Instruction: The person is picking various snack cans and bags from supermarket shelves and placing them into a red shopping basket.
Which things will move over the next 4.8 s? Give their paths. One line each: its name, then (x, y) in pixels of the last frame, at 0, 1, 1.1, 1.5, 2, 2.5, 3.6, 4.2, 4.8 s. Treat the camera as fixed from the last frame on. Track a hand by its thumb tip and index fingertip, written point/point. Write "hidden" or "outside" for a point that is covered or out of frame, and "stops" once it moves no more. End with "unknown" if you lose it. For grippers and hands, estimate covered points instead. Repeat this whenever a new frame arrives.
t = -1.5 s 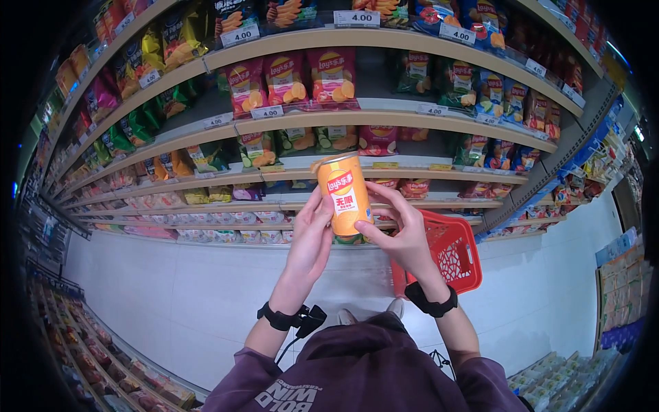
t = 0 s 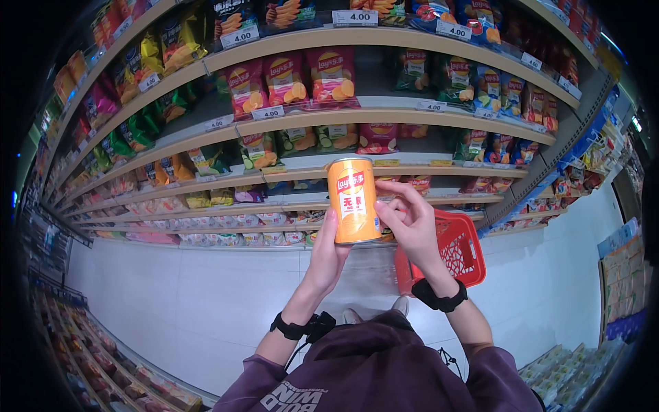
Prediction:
orange Lay's chip can: (353, 200) (370, 198) (369, 196) (375, 195) (372, 195) (373, 198) (369, 242) (358, 209) (351, 189)
left hand: (330, 211)/(351, 199) (376, 228)/(349, 193) (373, 226)/(344, 188) (372, 231)/(343, 189) (379, 235)/(351, 187) (373, 232)/(351, 185) (374, 262)/(355, 232) (348, 231)/(349, 208) (352, 207)/(333, 181)
right hand: (378, 206)/(379, 185) (385, 201)/(383, 179) (377, 203)/(378, 179) (388, 201)/(376, 182) (375, 208)/(374, 180) (370, 211)/(377, 181) (363, 251)/(384, 214) (371, 203)/(377, 171) (350, 199)/(364, 154)

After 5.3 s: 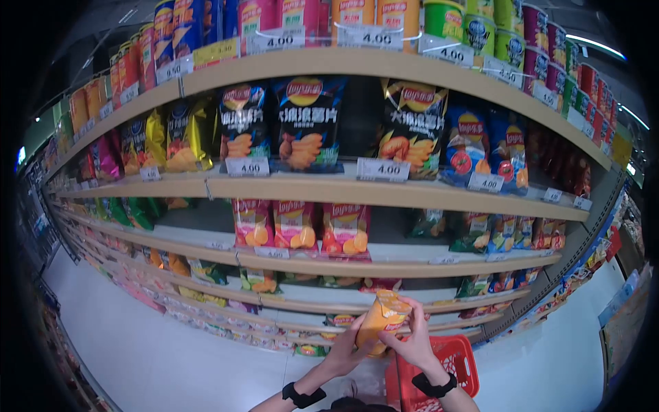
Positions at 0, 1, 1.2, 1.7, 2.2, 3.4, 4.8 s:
orange Lay's chip can: (383, 322) outside outside outside outside stops
left hand: (373, 339)/(368, 313) (355, 309)/(358, 302) (353, 312)/(357, 306) (352, 313)/(354, 307) (354, 312)/(356, 306) (355, 313)/(359, 307) (351, 322)/(355, 319)
right hand: (380, 334)/(401, 297) outside outside outside outside outside outside

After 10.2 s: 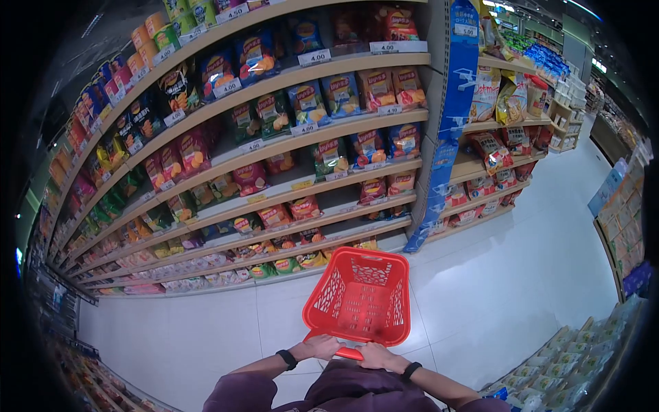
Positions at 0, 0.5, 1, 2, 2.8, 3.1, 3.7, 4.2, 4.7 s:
red shopping basket: (359, 298) (366, 292) (349, 288) (313, 288) stops
left hand: (332, 354)/(339, 349) (380, 355)/(375, 345) (393, 325)/(382, 320) (369, 277)/(363, 281) (370, 265)/(350, 257) (372, 252)/(356, 246) (394, 144)/(389, 132) (407, 31)/(380, 19) (406, 24)/(382, 25)
right hand: (361, 362)/(359, 353) (397, 343)/(391, 337) (399, 307)/(396, 303) (361, 257)/(357, 257) (390, 239)/(378, 237) (440, 241)/(435, 242) (461, 243)/(459, 244) (469, 248)/(466, 248) (474, 249)/(472, 250)

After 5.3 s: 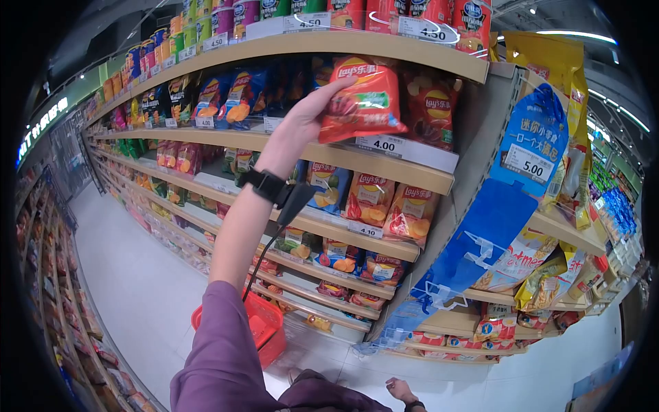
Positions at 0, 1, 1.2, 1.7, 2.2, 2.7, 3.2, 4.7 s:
red Lay's chip bag: (362, 101) (298, 293) (275, 305) (271, 315) (260, 326) (250, 325) (248, 319) (254, 309)
left hand: (350, 81)/(354, 90) (293, 308)/(293, 279) (273, 315)/(277, 287) (261, 344)/(273, 313) (251, 352)/(261, 329) (244, 345)/(253, 325) (237, 350)/(250, 322) (224, 298)/(227, 301)
right hand: (387, 387)/(386, 384) (306, 279)/(311, 269) (293, 289)/(296, 284) (287, 296)/(288, 295) (268, 306)/(272, 305) (263, 303)/(271, 299) (274, 303)/(276, 306) (287, 299)/(290, 305)

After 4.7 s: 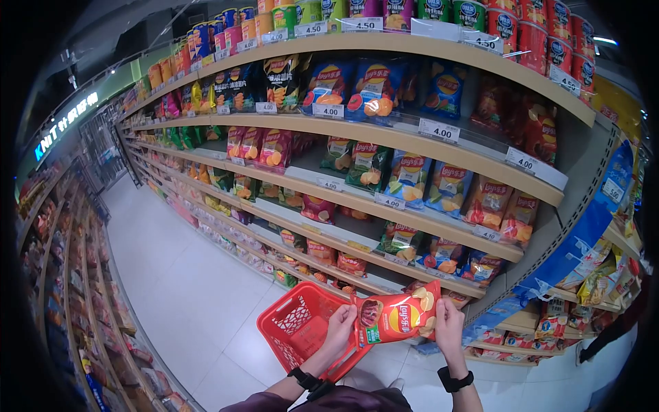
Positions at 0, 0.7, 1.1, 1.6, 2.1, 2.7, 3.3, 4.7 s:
red Lay's chip bag: (397, 316) (400, 308) (398, 310) (393, 317) (393, 312) (396, 309) (392, 322) (403, 331)
left hand: (355, 308)/(357, 310) (359, 318)/(362, 329) (355, 314)/(355, 327) (355, 316)/(358, 326) (356, 320)/(357, 327) (350, 314)/(352, 317) (354, 305)/(355, 313) (354, 314)/(352, 320)
right hand: (440, 301)/(437, 308) (445, 294)/(441, 299) (443, 297)/(442, 302) (430, 318)/(419, 322) (427, 320)/(423, 327) (435, 317)/(428, 321) (435, 310)/(430, 313) (440, 313)/(438, 315)

